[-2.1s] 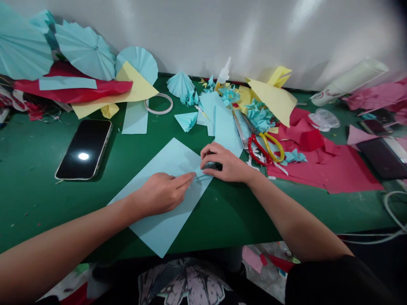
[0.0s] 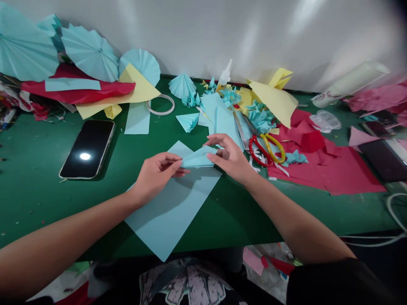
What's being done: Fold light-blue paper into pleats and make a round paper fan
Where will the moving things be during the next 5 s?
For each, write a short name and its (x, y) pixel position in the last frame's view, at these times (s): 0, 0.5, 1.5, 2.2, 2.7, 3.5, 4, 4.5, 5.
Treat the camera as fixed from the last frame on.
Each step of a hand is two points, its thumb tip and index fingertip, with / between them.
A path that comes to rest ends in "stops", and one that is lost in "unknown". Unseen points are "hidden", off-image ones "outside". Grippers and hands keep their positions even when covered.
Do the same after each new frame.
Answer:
pleated light-blue paper wedge: (198, 158) (198, 160) (198, 162) (197, 170) (192, 184) (197, 174) (190, 170) (179, 161) (172, 156)
left hand: (184, 162)/(181, 162) (187, 166)/(184, 166) (190, 172)/(185, 167) (182, 170)/(185, 162) (181, 170)/(183, 177) (195, 185)/(186, 184) (193, 180)/(185, 179) (184, 165)/(182, 169) (178, 155)/(181, 159)
right hand: (207, 154)/(208, 140) (209, 155)/(210, 156) (202, 166)/(204, 154) (203, 173)/(203, 173) (200, 191)/(196, 195) (194, 172)/(202, 184) (194, 178)/(200, 183) (191, 183)/(200, 193) (198, 178)/(208, 191)

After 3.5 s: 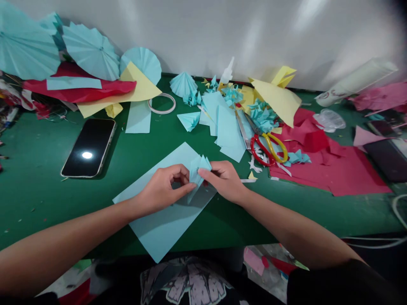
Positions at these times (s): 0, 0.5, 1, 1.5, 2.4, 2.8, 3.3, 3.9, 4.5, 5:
pleated light-blue paper wedge: (198, 174) (191, 169) (179, 161) (172, 155) (185, 151) (201, 116) (199, 88) (201, 95) (203, 103) (204, 102)
scissors with red and yellow handles: (263, 141) (263, 141) (263, 141) (263, 141) (261, 141) (279, 124) (253, 130) (246, 132) (243, 133) (241, 136)
left hand: (195, 184)/(187, 184) (193, 179)/(186, 178) (185, 164)/(182, 168) (179, 154)/(182, 158) (182, 155)/(172, 168) (202, 119)/(182, 128) (198, 92)/(185, 106) (205, 99)/(190, 114) (209, 105)/(192, 117) (210, 105)/(192, 119)
right hand: (195, 172)/(203, 184) (194, 178)/(201, 182) (192, 182)/(201, 193) (198, 177)/(209, 190) (260, 148)/(267, 135) (260, 128)/(270, 131) (251, 134)/(232, 151) (246, 149)/(229, 158) (248, 149)/(231, 162) (251, 151)/(230, 165)

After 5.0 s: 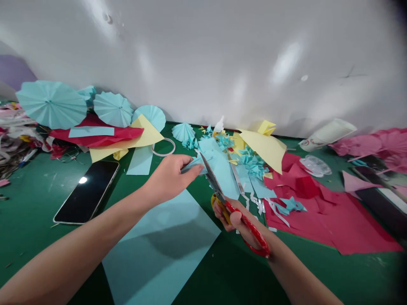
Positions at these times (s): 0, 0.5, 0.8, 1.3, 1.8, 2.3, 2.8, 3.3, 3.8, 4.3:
pleated light-blue paper wedge: (196, 164) (196, 164) (197, 165) (199, 169) (199, 170) (200, 172) (202, 174) (204, 177) (206, 180) (211, 183)
left hand: (201, 166)/(185, 177) (202, 167)/(187, 178) (201, 165)/(186, 177) (201, 168)/(190, 184) (201, 169)/(187, 184) (202, 171)/(191, 187) (204, 172)/(188, 184) (208, 175)/(192, 189) (208, 176)/(192, 188) (211, 178)/(198, 195)
right hand: (237, 213)/(222, 218) (230, 213)/(222, 219) (230, 211)/(222, 220) (235, 214)/(222, 221) (231, 215)/(225, 221) (233, 212)/(219, 223) (230, 214)/(225, 224) (232, 210)/(217, 224) (228, 214)/(220, 227) (225, 210)/(215, 224)

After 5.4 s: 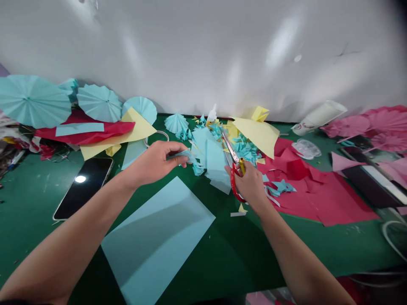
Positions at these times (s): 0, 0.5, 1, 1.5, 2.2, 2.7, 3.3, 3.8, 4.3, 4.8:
pleated light-blue paper wedge: (186, 155) (184, 154) (174, 179) (156, 144) (164, 152) (162, 146) (156, 155) (156, 155) (156, 156) (159, 154)
scissors with red and yellow handles: (237, 165) (232, 169) (235, 176) stops
pleated light-blue paper wedge: (180, 152) (180, 152) (180, 152) (176, 156) (171, 139) (168, 137) (164, 143) (166, 144) (166, 152) (168, 152)
left hand: (189, 158)/(188, 162) (185, 160)/(190, 159) (173, 181)/(174, 183) (154, 137)/(154, 136) (161, 145)/(161, 134) (158, 137)/(156, 132) (156, 146)/(150, 135) (156, 144)/(154, 137) (160, 146)/(156, 132) (166, 144)/(155, 130)
right hand: (226, 167)/(236, 170) (230, 172)/(238, 170) (184, 191)/(181, 165) (168, 151)/(173, 140) (169, 131)/(173, 133) (168, 129)/(170, 137) (166, 140)/(167, 140) (166, 143)/(169, 136) (167, 145)/(162, 141) (166, 143)/(177, 137)

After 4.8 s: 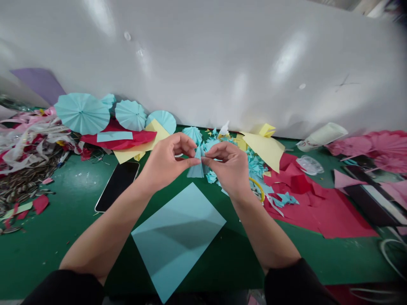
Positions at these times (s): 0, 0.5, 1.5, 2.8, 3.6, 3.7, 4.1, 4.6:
pleated light-blue paper wedge: (195, 167) (194, 167) (194, 162) (198, 162) (196, 154) (196, 154) (193, 156) (195, 159)
pleated light-blue paper wedge: (200, 165) (200, 166) (203, 159) (201, 162) (200, 156) (200, 156) (196, 159) (200, 162)
left hand: (202, 160)/(194, 150) (201, 157)/(193, 146) (199, 153)/(191, 150) (200, 151)/(197, 148) (194, 142)/(189, 137) (193, 142)/(190, 138) (190, 140)/(187, 142) (194, 157)/(192, 157)
right hand: (199, 158)/(208, 155) (200, 157)/(204, 153) (206, 154)/(209, 151) (203, 156)/(204, 155) (194, 159)/(191, 161) (194, 160)/(191, 162) (198, 149)/(193, 162) (202, 155)/(203, 169)

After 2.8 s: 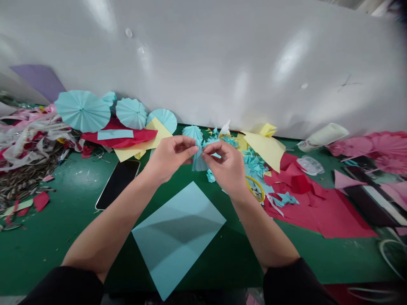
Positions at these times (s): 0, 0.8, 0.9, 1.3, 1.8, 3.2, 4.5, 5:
pleated light-blue paper wedge: (199, 160) (197, 153) (197, 152) (194, 154) (196, 157) (215, 158) (217, 179) (211, 166)
scissors with red and yellow handles: (254, 187) (254, 187) (254, 187) (254, 187) (254, 187) (241, 184) (252, 184) (239, 182)
pleated light-blue paper wedge: (202, 160) (201, 154) (201, 154) (197, 158) (201, 161) (209, 185) stops
left hand: (201, 149)/(198, 147) (195, 140)/(190, 135) (195, 140)/(191, 136) (191, 139)/(188, 140) (195, 156)/(192, 155) (208, 161)/(204, 162) (213, 177)/(213, 180) (206, 169)/(203, 171)
right hand: (204, 154)/(204, 154) (195, 157)/(192, 160) (195, 158)/(192, 161) (199, 148)/(194, 161) (203, 154)/(204, 167) (233, 173)/(233, 172) (229, 176)/(225, 176) (247, 186)/(245, 182)

